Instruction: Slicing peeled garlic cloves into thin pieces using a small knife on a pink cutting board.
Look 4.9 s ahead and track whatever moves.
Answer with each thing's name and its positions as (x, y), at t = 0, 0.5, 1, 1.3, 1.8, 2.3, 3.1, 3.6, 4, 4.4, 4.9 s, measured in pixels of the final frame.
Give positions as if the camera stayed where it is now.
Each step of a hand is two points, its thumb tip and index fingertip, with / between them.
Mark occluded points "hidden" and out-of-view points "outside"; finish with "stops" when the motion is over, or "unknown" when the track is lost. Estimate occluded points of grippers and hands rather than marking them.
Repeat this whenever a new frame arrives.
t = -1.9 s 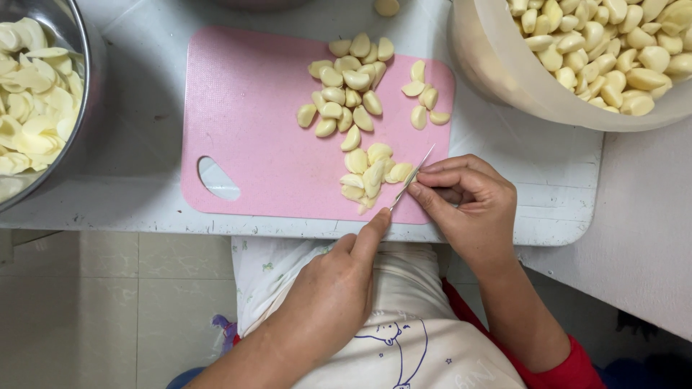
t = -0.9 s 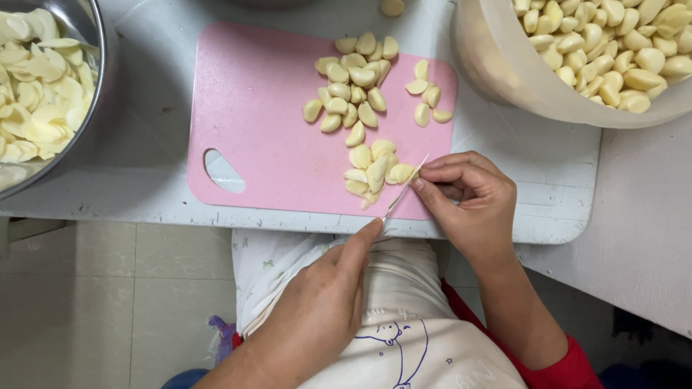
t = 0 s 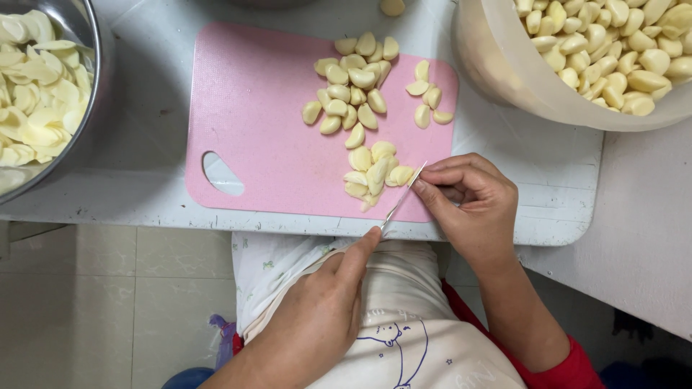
small knife: (398, 202) (405, 190) (410, 180) (393, 193) (379, 198) (388, 193) (397, 203) (398, 202) (402, 193) (404, 187) (401, 196)
peeled garlic clove piece: (415, 179) (416, 178) (411, 179) (397, 175) hidden hidden hidden hidden hidden hidden hidden
peeled garlic clove: (376, 102) (376, 102) (376, 102) (376, 102) (380, 103) (423, 182) (412, 183) stops
left hand: (357, 290)/(374, 228) (361, 279)/(383, 216) (358, 267)/(390, 200) (358, 263)/(373, 214) (348, 263)/(362, 222) (354, 266)/(367, 219) (352, 288)/(370, 229) (346, 291)/(372, 228) (347, 283)/(378, 218) (356, 276)/(382, 210) (352, 288)/(377, 220)
right hand: (414, 182)/(423, 178) (416, 182)/(423, 179) (413, 181)/(421, 174) (433, 152)/(430, 149) (379, 114)/(377, 98) (422, 196)/(423, 165) (411, 189)/(419, 182) stops

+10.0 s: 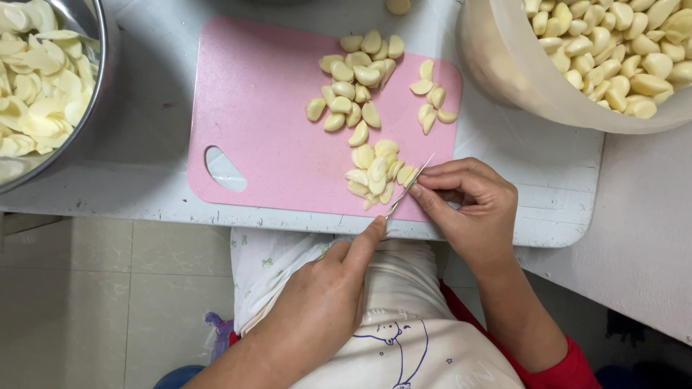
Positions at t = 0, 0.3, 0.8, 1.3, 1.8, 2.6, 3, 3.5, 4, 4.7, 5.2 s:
left hand: (350, 286)/(380, 217) (354, 278)/(383, 210) (352, 273)/(377, 211) (351, 287)/(375, 222) (354, 282)/(381, 216) (345, 285)/(378, 213) (335, 281)/(373, 215) (347, 286)/(373, 223) (350, 283)/(375, 223) (361, 267)/(387, 209) (357, 265)/(376, 215)

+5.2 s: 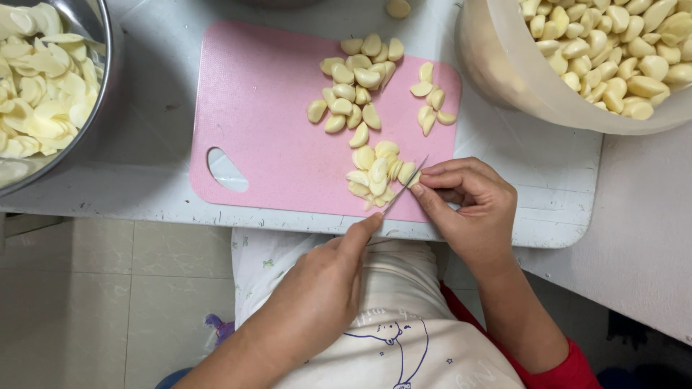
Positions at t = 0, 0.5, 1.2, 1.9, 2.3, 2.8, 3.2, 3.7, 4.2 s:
small knife: (401, 191) (407, 182) (405, 197) (411, 185) (414, 178) (408, 195) (409, 191) (413, 184) (413, 181)
left hand: (358, 265)/(377, 215) (354, 272)/(383, 207) (356, 287)/(379, 222) (359, 275)/(388, 209) (358, 265)/(389, 202) (354, 287)/(383, 218) (354, 285)/(385, 216) (364, 270)/(388, 209) (363, 267)/(391, 206)

